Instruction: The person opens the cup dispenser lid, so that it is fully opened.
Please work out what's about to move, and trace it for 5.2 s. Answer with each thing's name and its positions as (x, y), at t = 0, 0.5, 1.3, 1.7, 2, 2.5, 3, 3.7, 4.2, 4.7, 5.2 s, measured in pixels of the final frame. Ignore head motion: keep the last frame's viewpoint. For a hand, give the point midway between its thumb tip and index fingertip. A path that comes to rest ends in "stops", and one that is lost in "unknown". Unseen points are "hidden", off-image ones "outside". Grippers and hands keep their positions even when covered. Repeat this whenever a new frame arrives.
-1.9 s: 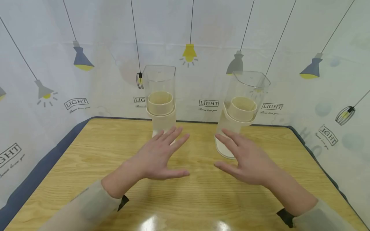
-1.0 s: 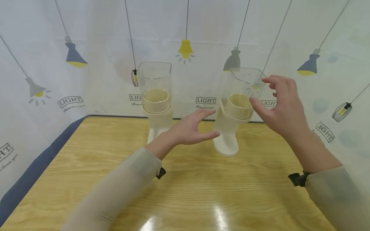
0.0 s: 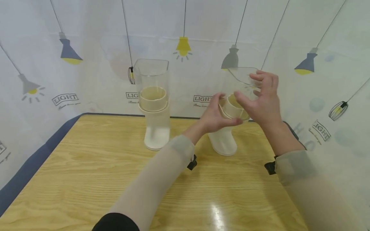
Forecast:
clear plastic dispenser lid: (239, 90) (240, 91) (242, 91) (241, 90) (241, 91) (242, 90) (241, 90) (247, 90) (262, 80) (296, 87) (300, 109)
right hand: (241, 86) (243, 87) (244, 88) (244, 85) (244, 84) (244, 85) (244, 84) (250, 80) (270, 71) (302, 78) (309, 99)

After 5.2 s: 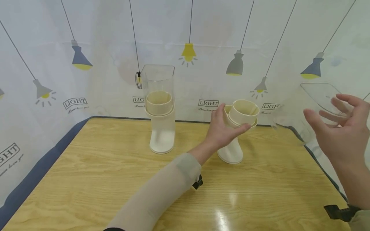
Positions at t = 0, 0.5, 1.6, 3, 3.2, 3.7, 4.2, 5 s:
clear plastic dispenser lid: (306, 114) (291, 130) (278, 128) stops
left hand: (234, 113) (234, 112) (234, 111) (233, 110) (232, 110) (222, 115) (200, 131) (158, 129)
right hand: (315, 103) (295, 122) (282, 120) (279, 119) (283, 117) (297, 108) (276, 118) (222, 119)

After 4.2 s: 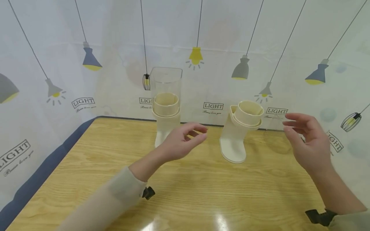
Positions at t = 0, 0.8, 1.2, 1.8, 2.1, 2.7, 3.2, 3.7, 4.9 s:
left hand: (207, 132) (165, 130) (152, 119) (162, 99) (166, 99) (167, 105) (170, 108) stops
right hand: (282, 121) (229, 121) (203, 110) (169, 84) (164, 90) (166, 90) (168, 91) (169, 86) (169, 85)

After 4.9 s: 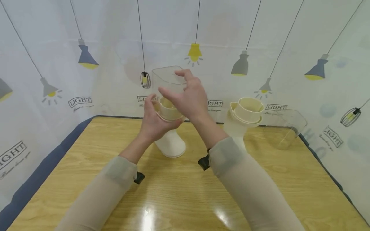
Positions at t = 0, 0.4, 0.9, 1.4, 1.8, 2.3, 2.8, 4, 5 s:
clear plastic dispenser lid: (168, 89) (167, 88) (166, 88) (170, 88) (171, 88) (182, 80) (211, 77) (261, 150) (299, 150)
right hand: (168, 83) (167, 83) (165, 85) (170, 84) (172, 83) (187, 72) (215, 72) (264, 141) (302, 143)

